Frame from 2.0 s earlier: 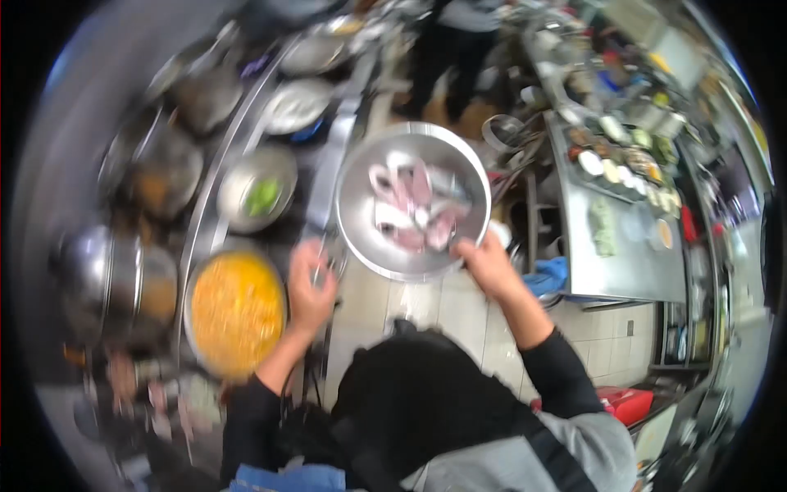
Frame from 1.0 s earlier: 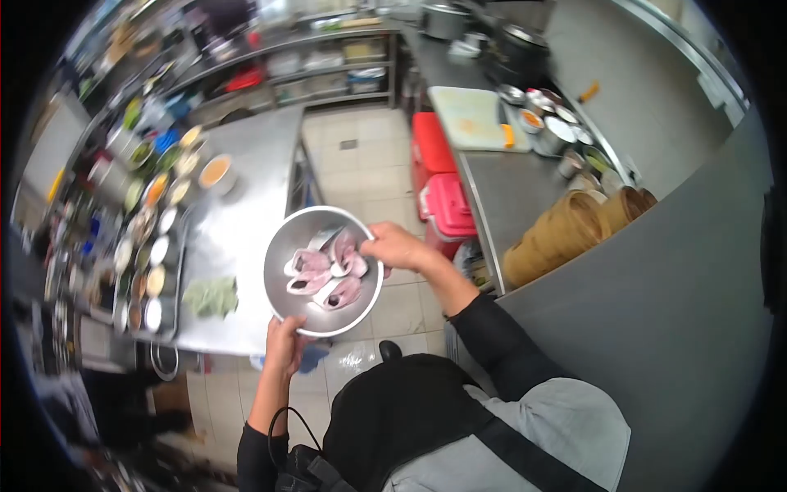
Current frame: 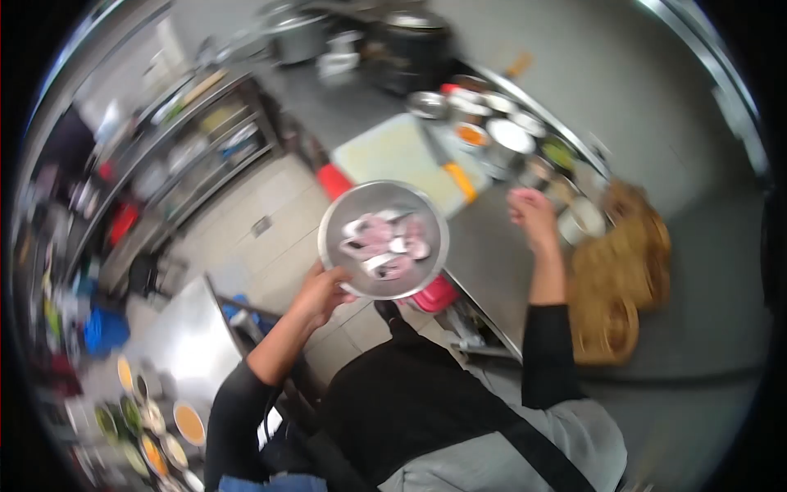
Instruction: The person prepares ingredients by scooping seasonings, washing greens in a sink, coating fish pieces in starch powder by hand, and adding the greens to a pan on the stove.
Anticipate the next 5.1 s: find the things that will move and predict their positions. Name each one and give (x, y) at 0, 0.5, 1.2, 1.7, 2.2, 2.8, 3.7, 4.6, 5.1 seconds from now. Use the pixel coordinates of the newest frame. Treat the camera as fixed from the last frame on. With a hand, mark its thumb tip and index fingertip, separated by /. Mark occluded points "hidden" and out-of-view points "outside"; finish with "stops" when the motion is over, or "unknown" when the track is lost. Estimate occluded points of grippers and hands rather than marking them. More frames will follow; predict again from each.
stainless steel mixing bowl: (382, 240) (270, 272) outside outside outside stops
raw fish pieces: (385, 244) (268, 269) outside outside outside stops
left hand: (349, 272)/(350, 263) (263, 317)/(258, 306) outside outside outside stops
right hand: (513, 197)/(512, 195) (303, 152)/(306, 152) outside outside outside outside outside outside outside

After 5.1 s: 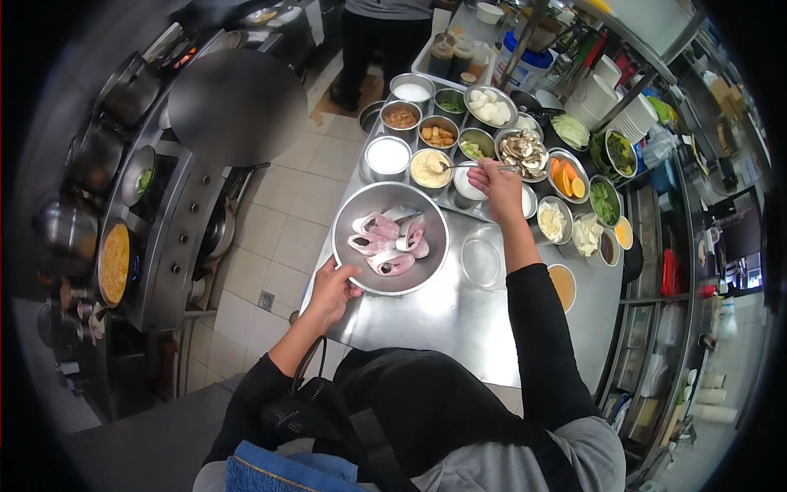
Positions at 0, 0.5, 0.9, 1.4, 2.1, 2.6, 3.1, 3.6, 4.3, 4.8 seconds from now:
stainless steel mixing bowl: (390, 239) (394, 239) (393, 241) (373, 252) (380, 238) (389, 251) (395, 256) (546, 401) (571, 466) (569, 480)
raw fish pieces: (389, 242) (394, 244) (391, 244) (371, 255) (378, 242) (387, 257) (390, 260) (543, 393) (565, 466) (568, 476)
long metal spoon: (473, 166) (460, 205) (461, 218) (419, 148) (454, 183) hidden hidden hidden hidden hidden
left hand: (358, 269)/(355, 255) (361, 269)/(360, 257) (361, 272)/(359, 259) (344, 285)/(342, 271) (349, 271)/(347, 257) (353, 284)/(351, 268) (354, 295)/(355, 264) (520, 395)/(534, 368) (559, 460)/(564, 452) (563, 469)/(569, 464)
right hand: (488, 159)/(479, 164) (487, 190)/(475, 194) (463, 213)/(455, 213) (430, 136)/(426, 140) (478, 177)/(468, 178) (518, 145)/(519, 150) (541, 212)/(548, 189) (530, 402)/(558, 375) (557, 474)/(571, 459) (569, 478)/(578, 475)

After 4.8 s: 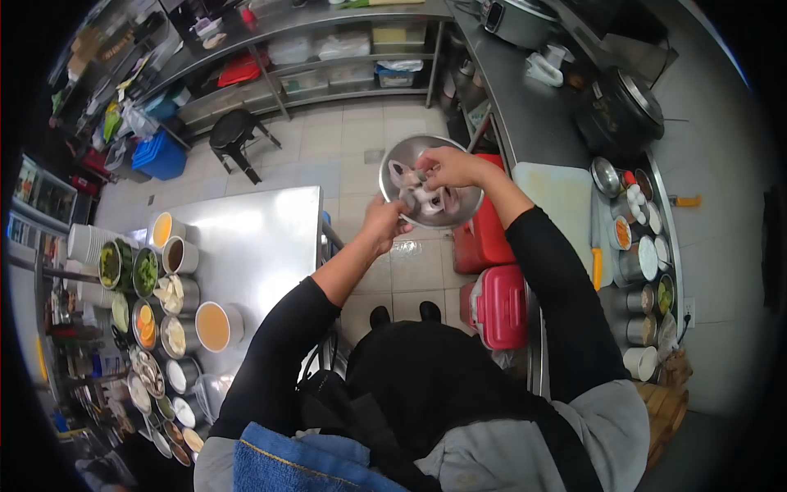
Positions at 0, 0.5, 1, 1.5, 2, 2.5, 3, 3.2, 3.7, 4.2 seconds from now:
stainless steel mixing bowl: (430, 181) (420, 196) (415, 180) (462, 200) (521, 227) (592, 232) (624, 246) (625, 249) (629, 254) (635, 249)
raw fish pieces: (423, 187) (422, 209) (417, 195) (455, 205) (518, 232) (586, 236) (622, 248) (622, 251) (626, 256) (630, 252)
left hand: (408, 209)/(404, 194) (398, 213)/(395, 192) (394, 204)/(395, 188) (431, 217)/(433, 201) (490, 231)/(494, 216) (563, 233)/(565, 221) (606, 243)/(604, 232) (608, 246)/(604, 235) (615, 254)/(612, 242) (618, 249)/(617, 237)
right hand: (423, 190)/(422, 166) (416, 200)/(416, 180) (417, 187)/(408, 177) (466, 199)/(458, 178) (521, 224)/(527, 204) (594, 236)/(593, 231) (642, 266)/(649, 254) (639, 265)/(645, 250) (652, 260)/(654, 251) (643, 242)/(642, 234)

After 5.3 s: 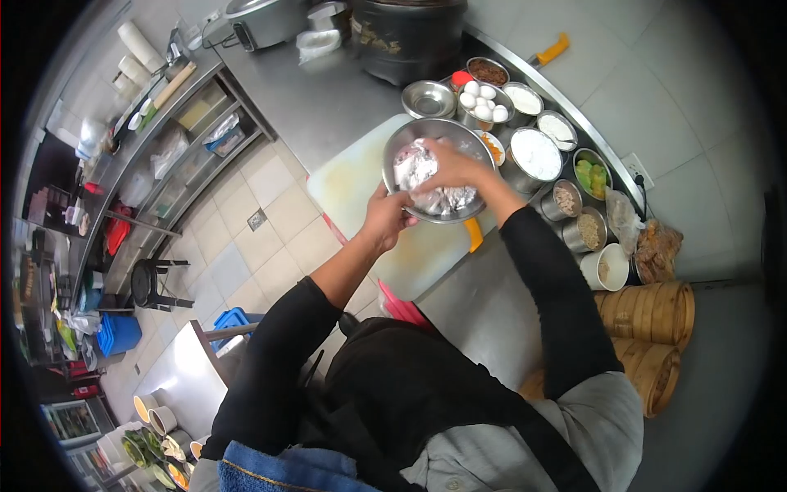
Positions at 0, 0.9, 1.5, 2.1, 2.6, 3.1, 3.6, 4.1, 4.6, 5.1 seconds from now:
stainless steel mixing bowl: (438, 170) (435, 184) (421, 189) (472, 194) (490, 182) (472, 187) (409, 199) (375, 202) stops
raw fish pieces: (430, 180) (433, 192) (424, 201) (475, 202) (490, 192) (468, 206) (405, 211) (374, 208) (376, 200) (367, 199)
left hand: (408, 201)/(403, 181) (405, 212)/(402, 193) (392, 218)/(388, 197) (438, 219)/(433, 199) (460, 207)/(454, 188) (443, 213)/(441, 188) (379, 223)/(381, 197) (349, 230)/(349, 206) (352, 225)/(347, 191) (350, 231)/(346, 201)
right hand: (425, 181)/(425, 145) (432, 176)/(420, 148) (435, 188)/(426, 167) (534, 171)/(531, 150) (534, 149)/(536, 130) (449, 209)/(439, 167) (405, 209)/(401, 169) (387, 206)/(383, 164) (358, 190)/(400, 170) (369, 209)/(386, 156)

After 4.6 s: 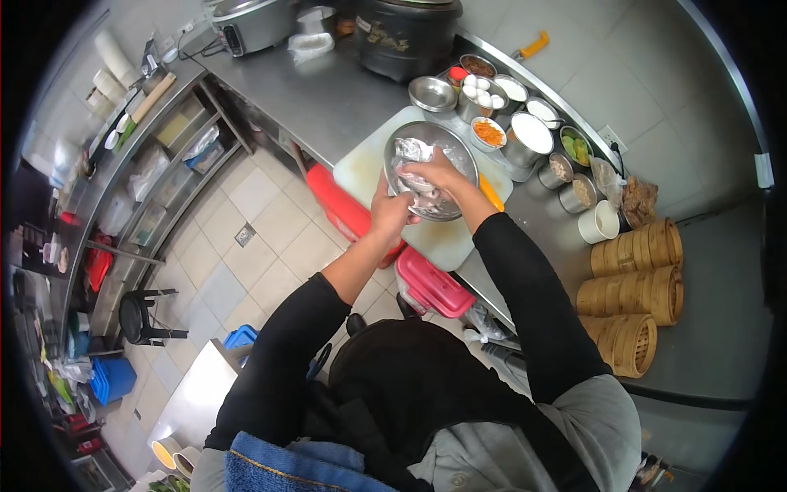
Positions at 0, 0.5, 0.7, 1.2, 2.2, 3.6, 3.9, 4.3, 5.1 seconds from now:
stainless steel mixing bowl: (430, 171) (427, 174) (417, 180) (413, 186) (440, 210) (541, 273) (539, 272) (539, 276) (519, 339)
raw fish pieces: (422, 176) (415, 175) (416, 186) (404, 194) (434, 216) (530, 281) (529, 278) (532, 281) (509, 333)
left hand: (410, 197)/(395, 169) (409, 203)/(394, 179) (397, 211)/(387, 190) (392, 214)/(375, 188) (404, 230)/(405, 209) (519, 267)/(521, 259) (515, 260)/(520, 249) (515, 267)/(518, 257) (504, 311)/(520, 309)
right hand: (405, 167)/(431, 151) (414, 186)/(424, 137) (421, 172)/(425, 149) (407, 197)/(398, 156) (430, 193)/(436, 172) (519, 268)/(524, 249) (543, 287)/(546, 269) (558, 285)/(562, 285) (529, 324)/(532, 327)

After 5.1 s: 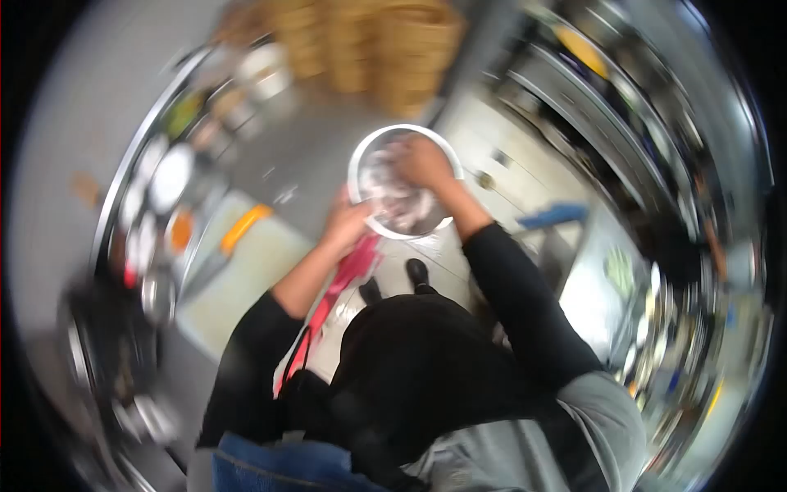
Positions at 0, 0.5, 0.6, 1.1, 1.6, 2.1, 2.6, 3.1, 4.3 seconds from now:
stainless steel mixing bowl: (405, 181) (566, 291) (575, 317) (581, 336) (581, 336) (581, 336) (581, 336) (581, 336) (586, 282)
raw fish pieces: (397, 189) (559, 290) (572, 311) (582, 332) (575, 325) (578, 327) (574, 328) (589, 281) (615, 252)
light green cloth: (619, 272) (619, 272) (619, 272) (626, 279) (519, 230) (266, 166) (310, 123) (410, 108) hidden
left hand: (373, 204)/(368, 179) (546, 272)/(552, 258) (565, 294)/(567, 282) (621, 284)/(631, 283) (521, 223)/(522, 210) (271, 179)/(268, 161) (295, 136)/(299, 121) (563, 201)/(569, 199) (623, 235)/(621, 233)
right hand: (386, 165)/(389, 157) (566, 285)/(579, 277) (572, 310)/(583, 304) (578, 331)/(590, 328) (569, 323)/(586, 320) (573, 322)/(586, 313) (573, 321)/(590, 317) (597, 277)/(602, 278) (619, 248)/(621, 256)

